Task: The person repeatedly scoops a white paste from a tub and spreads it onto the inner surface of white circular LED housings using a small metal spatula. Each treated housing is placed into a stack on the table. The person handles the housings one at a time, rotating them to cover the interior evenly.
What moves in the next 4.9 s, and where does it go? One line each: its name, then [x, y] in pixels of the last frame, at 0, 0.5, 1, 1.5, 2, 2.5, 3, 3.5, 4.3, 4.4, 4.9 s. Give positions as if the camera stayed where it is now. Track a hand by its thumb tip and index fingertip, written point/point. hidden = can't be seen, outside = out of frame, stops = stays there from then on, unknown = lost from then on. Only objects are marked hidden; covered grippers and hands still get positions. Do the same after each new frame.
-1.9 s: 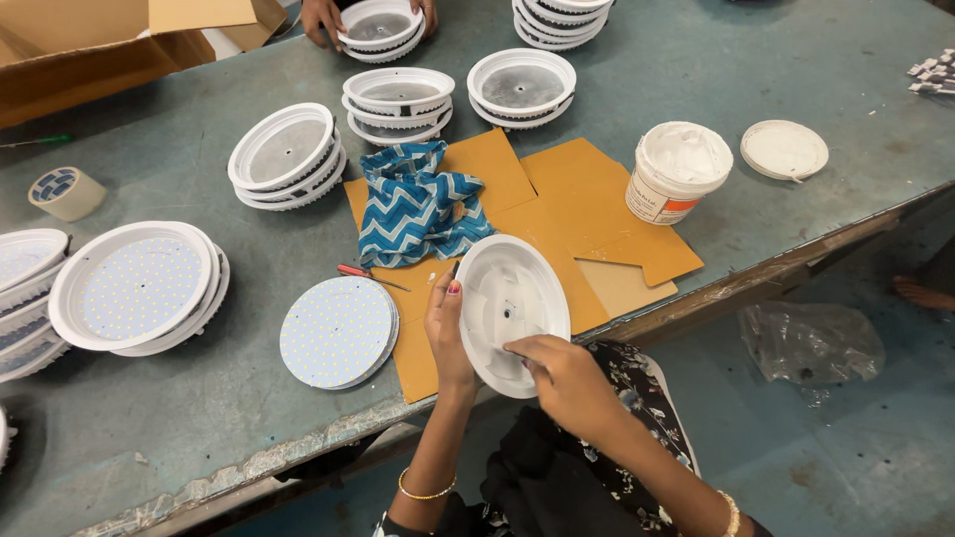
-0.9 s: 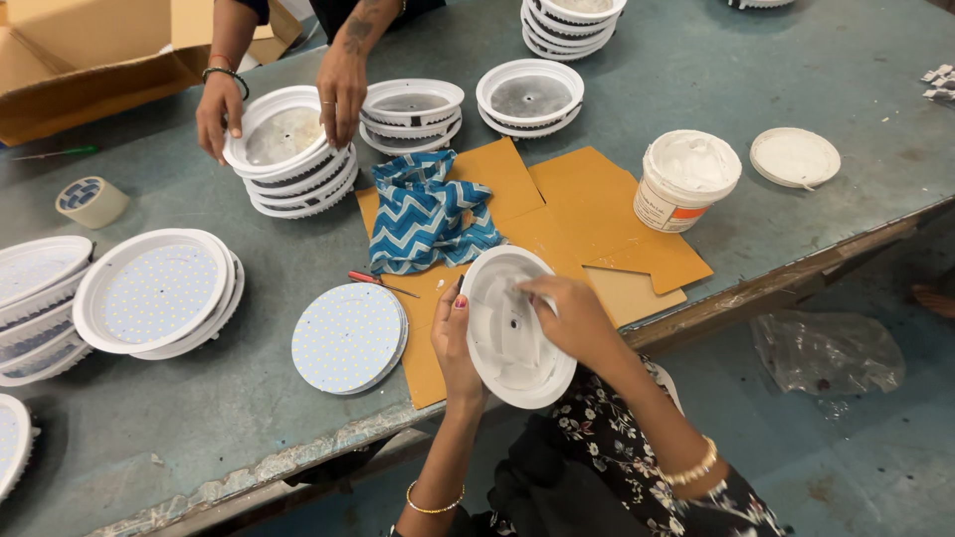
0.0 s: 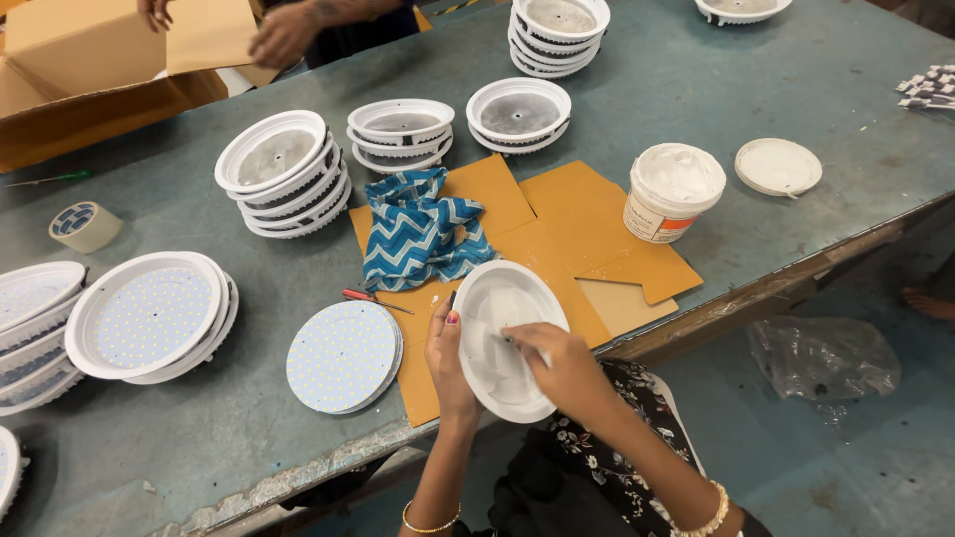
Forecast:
white round LED housing: [510, 340] [513, 334] [509, 300] [503, 307] stops
small metal spatula: [512, 339] [478, 318] [575, 301] [574, 310] [569, 307] [691, 149] [672, 153] [702, 147] [643, 190] [622, 208] [581, 281]
round LED board with metal back: [342, 355] [342, 355] [342, 355] [366, 321] [379, 330] [396, 340] [417, 354] [503, 319] [609, 275] [610, 273] [563, 283]
left hand: [452, 317]/[460, 295] [452, 304]/[467, 288] [462, 236]/[474, 239] [375, 297]/[344, 294] unknown
right hand: [526, 348]/[508, 331] [484, 330]/[472, 310] [572, 304]/[565, 292] [574, 314]/[563, 296] [577, 316]/[567, 297] [694, 161]/[679, 141] [673, 168]/[676, 140] [698, 148]/[712, 124] [665, 189]/[666, 168] [641, 223]/[627, 198] [601, 290]/[587, 269]

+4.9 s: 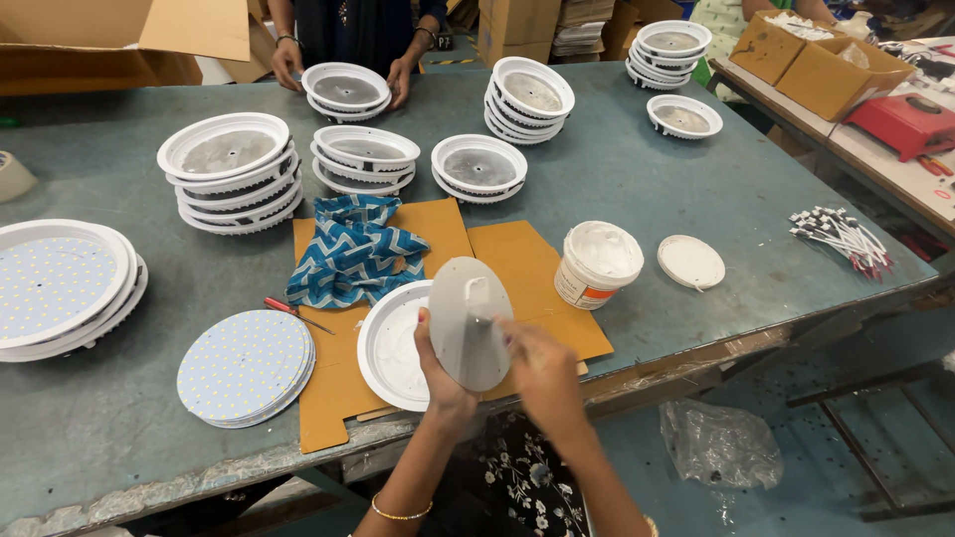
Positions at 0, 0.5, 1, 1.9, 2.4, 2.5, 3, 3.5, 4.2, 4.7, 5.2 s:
small metal spatula: [495, 327] [513, 294] [486, 341] [504, 359] [502, 363] [501, 365] [501, 334] [483, 336] [471, 374] [475, 356] [447, 352]
round LED board with metal back: [470, 322] [466, 330] [466, 329] [453, 330] [455, 319] [453, 318] [445, 324] [438, 328] [427, 329] [422, 317] [420, 324]
left hand: [421, 319]/[467, 300] [458, 328]/[474, 288] [444, 307]/[472, 302] [414, 306]/[460, 297] [449, 320]/[460, 287] [451, 321]/[459, 286] [424, 325]/[444, 291] [420, 323]/[446, 299] [390, 308]/[438, 291] [405, 319]/[424, 291] [387, 318]/[427, 297]
right hand: [512, 339]/[503, 317] [507, 293]/[510, 304] [481, 347]/[470, 319] [520, 364]/[498, 342] [489, 359]/[492, 355] [488, 364]/[493, 364] [491, 334]/[492, 328] [471, 339]/[465, 326] [499, 377]/[470, 357] [466, 358]/[471, 354] [458, 357]/[436, 338]

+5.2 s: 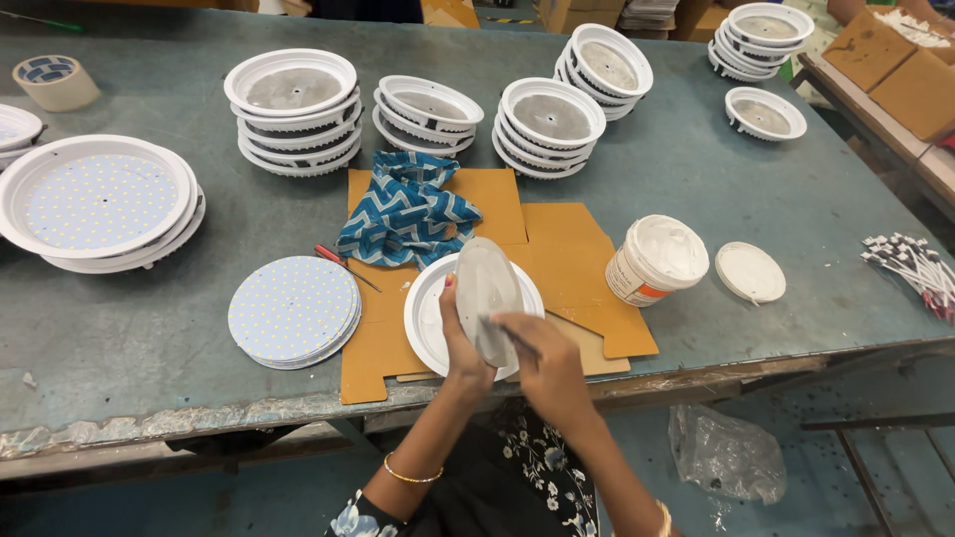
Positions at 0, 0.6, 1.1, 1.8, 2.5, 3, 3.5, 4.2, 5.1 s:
white round LED housing: [455, 315] [455, 315] [455, 315] [455, 315] [455, 315] [455, 315] [455, 315] [455, 315] [425, 323]
small metal spatula: [509, 333] [510, 347] [517, 325] [503, 308] [510, 346] [507, 387] [505, 314] [604, 297] [596, 299]
round LED board with metal back: [489, 301] [483, 305] [477, 309] [479, 315] [498, 316] [492, 317] [491, 324] [491, 309] [426, 323]
left hand: [447, 287]/[486, 270] [434, 287]/[478, 267] [430, 293]/[471, 273] [430, 300]/[472, 280] [450, 294]/[497, 282] [441, 284]/[496, 278] [436, 285]/[490, 275] [512, 354]/[509, 293] [366, 337]/[357, 303]
right hand: [519, 339]/[500, 317] [523, 351]/[504, 332] [524, 332]/[512, 313] [526, 323]/[512, 303] [521, 350]/[503, 331] [523, 384]/[489, 360] [528, 329]/[509, 305] [601, 303]/[610, 290] [596, 306]/[607, 293]

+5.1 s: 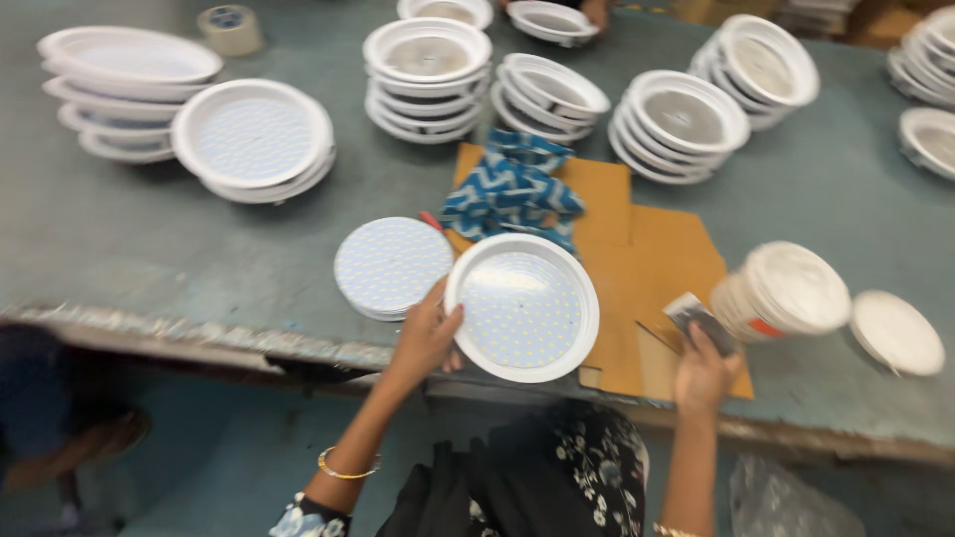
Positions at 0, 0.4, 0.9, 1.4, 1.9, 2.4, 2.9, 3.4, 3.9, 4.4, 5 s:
white round LED housing: [521, 307] [200, 286] outside outside hidden hidden hidden hidden hidden hidden hidden
small metal spatula: [698, 322] [698, 323] [693, 322] [686, 320] [684, 321] [754, 286] [812, 288] [811, 275] [842, 268] [803, 270] [829, 267]
round LED board with metal back: [521, 307] [199, 289] outside hidden hidden hidden hidden hidden hidden hidden hidden
white round LED housing: [427, 51] [427, 51] [427, 51] [428, 49] outside [535, 290] [546, 311] [546, 311] [549, 310] [546, 310] [542, 315]
left hand: [458, 308]/[454, 274] [152, 325]/[146, 307] [126, 199]/[96, 195] [404, 23]/[363, 28] outside [506, 235]/[503, 242] [508, 279]/[510, 281] [507, 281]/[507, 285] [529, 267]/[527, 273] [520, 262]/[532, 269] [507, 269]/[525, 273]
right hand: [696, 329]/[713, 319] [692, 328]/[708, 312] [690, 326]/[699, 317] [687, 327]/[696, 315] [680, 323]/[679, 312] [759, 303]/[757, 284] [813, 302]/[807, 294] [802, 288]/[795, 273] [835, 274]/[830, 255] [802, 283]/[806, 256] [821, 266]/[855, 256]

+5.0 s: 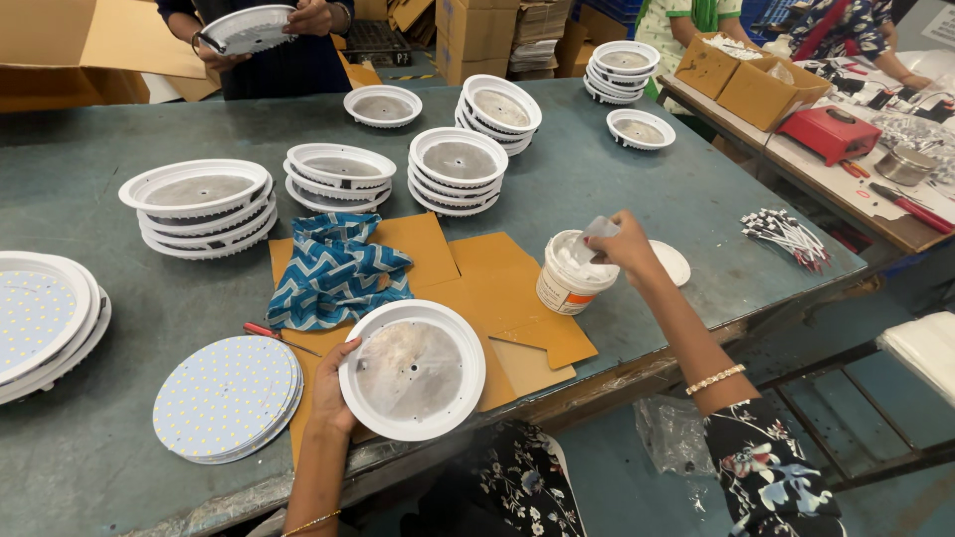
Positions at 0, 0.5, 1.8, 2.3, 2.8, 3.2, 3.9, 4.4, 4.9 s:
small metal spatula: [592, 239] [495, 282] [478, 318] [449, 338] [449, 395] [472, 355] [477, 370] [479, 404] [467, 361]
white round LED housing: [412, 370] [422, 353] [450, 364] [453, 360] [453, 353] [455, 353] [455, 369] stops
left hand: [354, 343]/[374, 340] [372, 350]/[392, 331] [425, 343]/[415, 316] [423, 326]/[421, 309] [410, 308]/[422, 303] [419, 310]/[421, 304] [422, 346]/[417, 326] [411, 345]/[411, 327] [402, 356]/[404, 334]
right hand: [587, 241]/[604, 225] [505, 289]/[499, 272] [473, 315]/[479, 323] [449, 344]/[439, 326] [482, 409]/[449, 398] [494, 365]/[479, 349] [475, 372]/[475, 365] [493, 409]/[472, 391] [476, 367]/[472, 349]

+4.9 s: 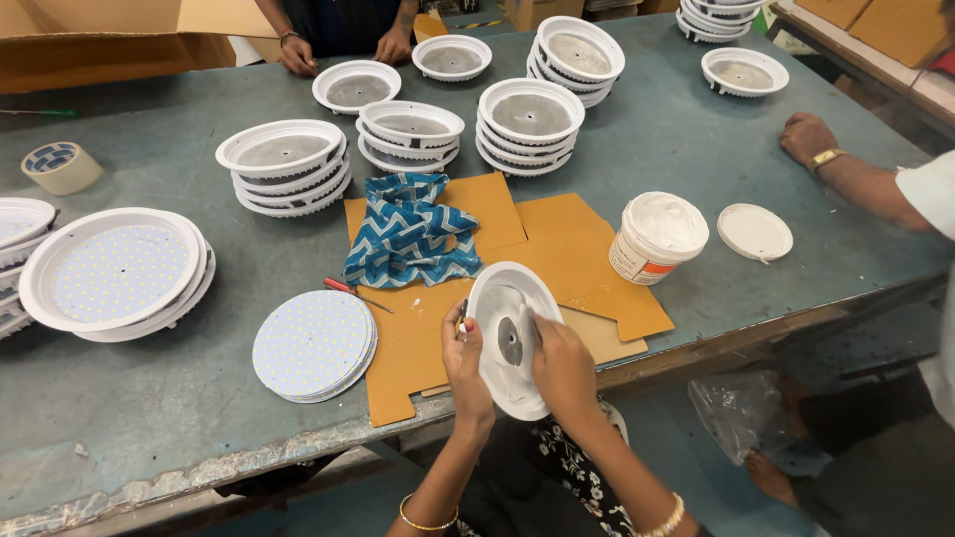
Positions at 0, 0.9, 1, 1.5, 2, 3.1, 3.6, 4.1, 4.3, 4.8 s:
small metal spatula: [533, 328] [524, 303] [536, 288] [521, 363] [526, 377] [533, 383] [482, 312] [537, 347] [527, 287] [570, 318]
white round LED housing: [516, 340] [513, 336] [515, 336] [511, 330] [508, 330] [512, 334] [507, 333] [508, 328] [510, 331] [502, 325]
left hand: [469, 321]/[471, 299] [464, 317]/[470, 295] [464, 313]/[469, 293] [462, 303]/[469, 288] [455, 302]/[465, 291] [473, 318]/[473, 297] [460, 310]/[464, 289] [458, 301]/[467, 287] [464, 304]/[471, 288] [443, 289]/[460, 287]
right hand: [542, 335]/[539, 316] [520, 316]/[512, 300] [531, 299]/[525, 284] [539, 369]/[507, 348] [539, 382]/[519, 365] [527, 385]/[527, 374] [498, 326]/[480, 305] [566, 358]/[534, 345] [550, 306]/[531, 289] [569, 325]/[564, 311]

